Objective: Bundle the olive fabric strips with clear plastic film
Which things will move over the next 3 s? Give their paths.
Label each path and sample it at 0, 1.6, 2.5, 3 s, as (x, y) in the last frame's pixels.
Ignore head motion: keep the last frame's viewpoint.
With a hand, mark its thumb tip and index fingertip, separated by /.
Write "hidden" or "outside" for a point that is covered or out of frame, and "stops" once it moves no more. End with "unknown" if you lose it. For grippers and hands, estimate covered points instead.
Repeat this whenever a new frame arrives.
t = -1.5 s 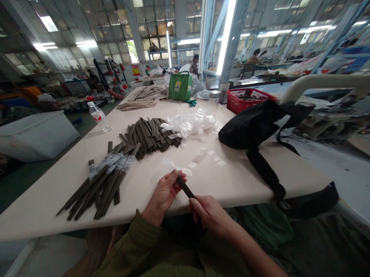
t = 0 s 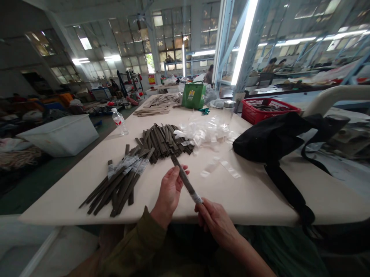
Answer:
olive fabric strip: (191, 191) (124, 165) (110, 182) (110, 182)
clear plastic sleeve: (195, 197) (127, 161) (111, 171) (111, 171)
left hand: (182, 170)/(184, 170) (133, 162)/(130, 163) (197, 174)/(200, 176) (187, 193)/(189, 193)
right hand: (198, 202)/(197, 213) (225, 168)/(219, 157) (185, 155)/(186, 159) (185, 155)/(183, 159)

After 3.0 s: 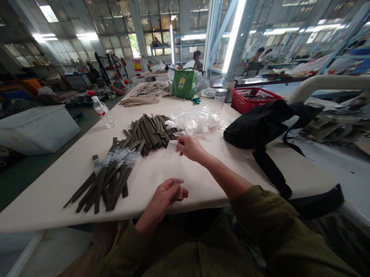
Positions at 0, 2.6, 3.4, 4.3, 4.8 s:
clear plastic sleeve: (177, 192) hidden (148, 178) (149, 180) (154, 187)
large bunch of olive fabric strips: hidden (199, 149) (206, 164) (213, 165) (213, 165)
small bunch of olive fabric strips: hidden hidden hidden (210, 197) (194, 190)
right hand: (177, 146)/(176, 150) (190, 133)/(187, 140) (201, 162)/(202, 159) (213, 207)/(217, 213) (204, 204)/(207, 208)

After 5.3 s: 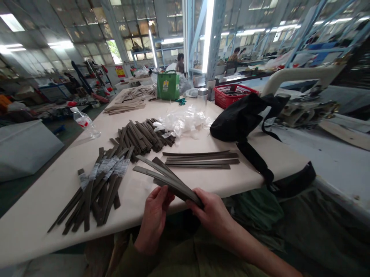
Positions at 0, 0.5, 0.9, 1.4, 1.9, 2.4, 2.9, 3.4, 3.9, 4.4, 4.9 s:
clear plastic sleeve: (149, 190) (134, 193) (118, 197) (172, 195) (163, 189) (93, 159) hidden hidden hidden hidden hidden
small bunch of olive fabric strips: (179, 187) (188, 186) (174, 188) (174, 186) (182, 183) (211, 158) (216, 159) (220, 158) (215, 157) (206, 157) (193, 156)
olive fabric strip: hidden (172, 186) (154, 196) (164, 191) (162, 189) (89, 173) hidden hidden hidden hidden hidden
clear plastic sleeve: hidden hidden hidden hidden hidden hidden hidden hidden (179, 134) (186, 158) (186, 182)
left hand: (165, 185)/(165, 187) (178, 191)/(178, 184) (175, 194)/(175, 192) (158, 188)/(158, 186) (163, 189)/(164, 184) (99, 160)/(99, 157) (146, 158)/(146, 154) (168, 144)/(167, 145) (181, 145)/(180, 146) (183, 159)/(181, 161) (185, 185)/(186, 185)
right hand: (191, 201)/(193, 206) (188, 199)/(191, 202) (190, 202)/(190, 206) (184, 203)/(189, 209) (179, 198)/(181, 202) (207, 166)/(205, 167) (211, 164)/(207, 166) (215, 164)/(211, 167) (213, 165)/(210, 169) (203, 163)/(195, 168) (189, 168)/(188, 172)

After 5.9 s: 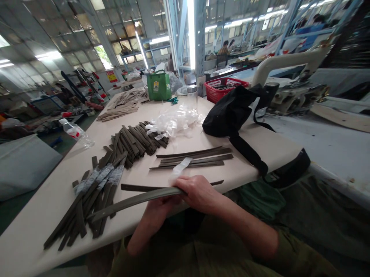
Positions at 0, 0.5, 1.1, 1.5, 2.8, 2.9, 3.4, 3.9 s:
small bunch of olive fabric strips: (162, 192) (198, 186) (186, 194) (184, 203) (183, 175) (178, 180) (169, 180) (172, 180)
clear plastic sleeve: (180, 169) (119, 160) (153, 177) (149, 176) (160, 170) (156, 172) (151, 174) (169, 188)
olive fabric strip: hidden hidden hidden (178, 192) (173, 185) (169, 186) (162, 184) (165, 187)
left hand: (178, 197)/(180, 199) (126, 156)/(125, 161) (154, 174)/(155, 174) (154, 176)/(154, 177) (177, 189)/(181, 188) (176, 190)/(179, 190) (168, 185)/(173, 185) (153, 178)/(157, 175)
right hand: (178, 192)/(176, 192) (209, 200)/(208, 209) (204, 209)/(203, 213) (208, 209)/(200, 206) (184, 198)/(184, 204) (184, 198)/(184, 206) (178, 197)/(181, 206) (178, 195)/(181, 205)

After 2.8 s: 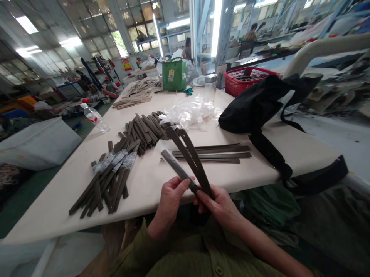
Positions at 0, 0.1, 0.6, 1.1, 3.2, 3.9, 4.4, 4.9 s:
small bunch of olive fabric strips: (197, 168) (191, 172) (182, 171) (184, 172) hidden (211, 163) (234, 151) (233, 153)
clear plastic sleeve: (172, 160) (168, 162) (163, 164) (180, 178) (116, 167) stops
olive fabric strip: (185, 177) (181, 177) (174, 174) (177, 177) (116, 180) stops
left hand: (190, 181)/(193, 181) (188, 182)/(191, 183) (181, 176)/(185, 176) (167, 167)/(170, 165) (80, 168)/(75, 165) unknown
right hand: (197, 190)/(195, 196) (196, 191)/(195, 198) (190, 189)/(192, 198) (189, 187)/(191, 196) unknown

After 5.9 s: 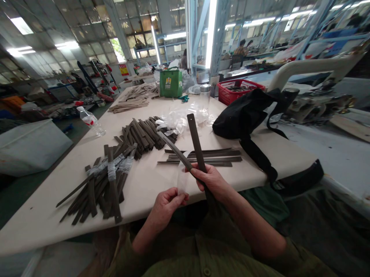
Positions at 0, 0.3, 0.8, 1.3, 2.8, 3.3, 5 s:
small bunch of olive fabric strips: (199, 165) (196, 165) (182, 168) (209, 193) (177, 188) (176, 186) hidden
clear plastic sleeve: (182, 182) (187, 171) (188, 164) (157, 160) (176, 179) (177, 183) (114, 173)
olive fabric strip: hidden hidden hidden (192, 174) (168, 174) (164, 179) (114, 187)
left hand: (186, 194)/(188, 199) (186, 194)/(187, 199) (188, 189)/(190, 193) (155, 161)/(157, 161) (166, 171)/(172, 171) (167, 176)/(172, 175) (57, 172)/(55, 169)
right hand: (190, 169)/(186, 172) (189, 175)/(184, 175) (185, 178)/(183, 180) (210, 192)/(206, 191) (188, 191)/(184, 192) (182, 191)/(181, 192) unknown

